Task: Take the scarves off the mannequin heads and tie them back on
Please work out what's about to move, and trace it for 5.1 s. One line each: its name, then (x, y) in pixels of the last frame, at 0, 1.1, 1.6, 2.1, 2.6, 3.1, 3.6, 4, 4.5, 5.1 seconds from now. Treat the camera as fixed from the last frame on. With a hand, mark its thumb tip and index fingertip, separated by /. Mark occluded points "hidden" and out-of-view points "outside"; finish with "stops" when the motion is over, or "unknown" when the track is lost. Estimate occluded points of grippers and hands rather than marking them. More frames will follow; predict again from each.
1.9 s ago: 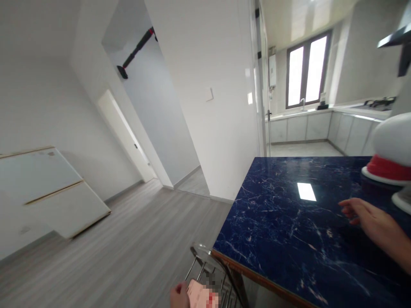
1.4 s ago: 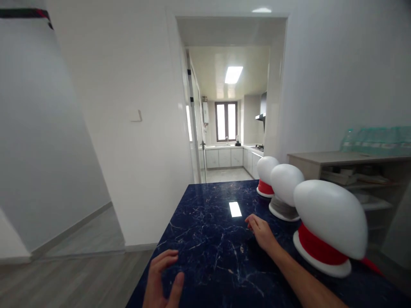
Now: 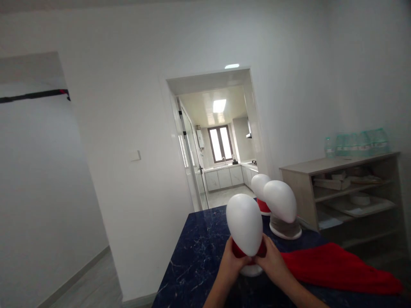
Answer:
white mannequin head: (245, 229) (238, 231) (239, 229) (239, 229) (243, 229) (245, 232) (245, 233) (231, 234) (178, 224) (185, 218)
dark red scarf: (315, 265) (274, 291) (272, 288) (281, 266) (292, 247) (285, 253) (312, 254) (294, 255) stops
left hand: (253, 262)/(238, 234) (245, 254)/(233, 235) (244, 263)/(233, 237) (241, 266)/(233, 237) (243, 266)/(232, 235) (235, 270)/(235, 242) (232, 261)/(234, 239) (246, 259)/(239, 242) (195, 231)/(189, 231) (193, 232)/(180, 228)
right hand: (254, 256)/(255, 232) (247, 301)/(244, 306) (256, 248)/(254, 250) (293, 247)/(288, 238) (306, 226)/(292, 215) (312, 226)/(301, 226) (272, 252)/(270, 242) (253, 246)/(250, 237) (259, 251)/(257, 251) (258, 253)/(258, 254)

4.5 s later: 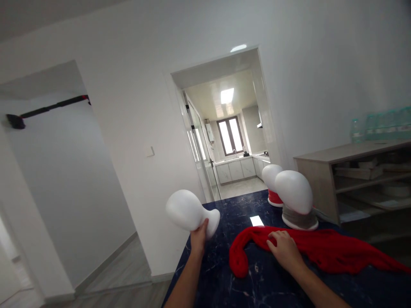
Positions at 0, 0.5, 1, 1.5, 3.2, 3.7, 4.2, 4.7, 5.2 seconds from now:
white mannequin head: (190, 213) (196, 208) stops
dark red scarf: (311, 246) (311, 246) (311, 246) (307, 245) (231, 261) (215, 253) (210, 236) (220, 232) (220, 232)
left hand: (206, 220)/(201, 220) (205, 221)/(193, 217) (205, 221)/(195, 216) (213, 232)/(205, 227) unknown
right hand: (270, 241)/(268, 241) (269, 243)/(269, 243) (267, 244)/(267, 244) (268, 246)/(267, 234) (243, 226)/(241, 226) (225, 223)/(227, 218) (219, 224)/(222, 216) (312, 208)/(313, 207) unknown

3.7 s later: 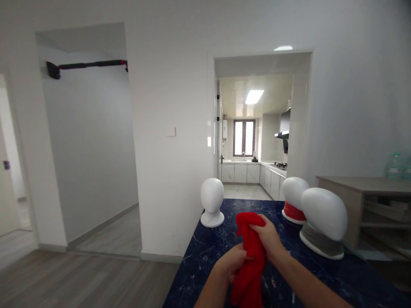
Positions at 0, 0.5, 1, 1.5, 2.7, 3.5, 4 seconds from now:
white mannequin head: (324, 218) (324, 218) (324, 218) hidden (305, 223) (277, 234) (345, 279)
dark red scarf: (250, 254) (235, 234) (252, 235) stops
gray scarf: (321, 241) (321, 241) (321, 241) hidden (327, 257) (339, 284) outside
right hand: (249, 224)/(251, 219) (237, 223)/(240, 215) (351, 236)/(349, 234) unknown

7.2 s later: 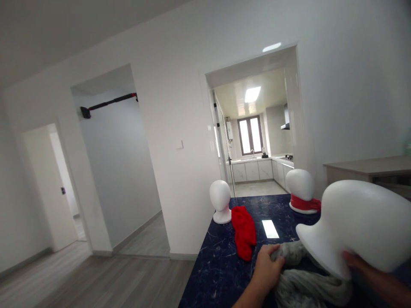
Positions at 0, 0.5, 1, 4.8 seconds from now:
white mannequin head: hidden (283, 225) (212, 216) (214, 217)
gray scarf: (302, 275) (321, 256) (321, 256) hidden
left hand: (284, 261)/(280, 245) (289, 259)/(276, 225) (219, 234)/(211, 220) unknown

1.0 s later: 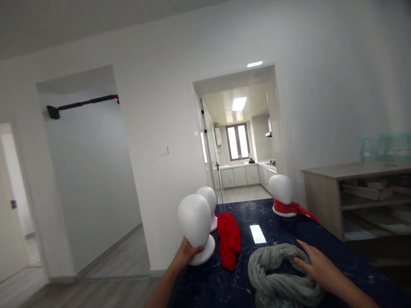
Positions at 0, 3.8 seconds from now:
right hand: (295, 259)/(295, 242) (283, 251)/(275, 245)

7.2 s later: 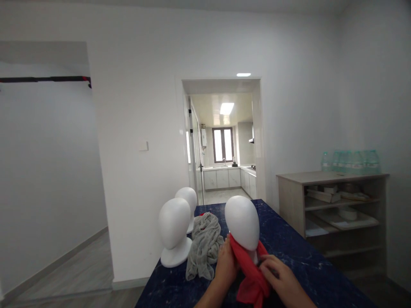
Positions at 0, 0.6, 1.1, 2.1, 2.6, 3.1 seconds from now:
white mannequin head: (243, 227) (243, 227) (243, 227) (291, 216) (287, 219) (282, 220)
coral red scarf: (250, 272) (256, 269) (235, 259) (210, 232) (199, 226) (201, 231)
left hand: (240, 256)/(232, 236) (261, 298)/(258, 268) (238, 261)/(234, 253) (201, 198)/(205, 200) (211, 195)/(209, 197) (214, 240)/(211, 227)
right hand: (261, 267)/(259, 274) (262, 250)/(262, 246) (264, 243)/(262, 232) (275, 231)/(284, 224) (275, 237)/(282, 228) (273, 237)/(281, 228)

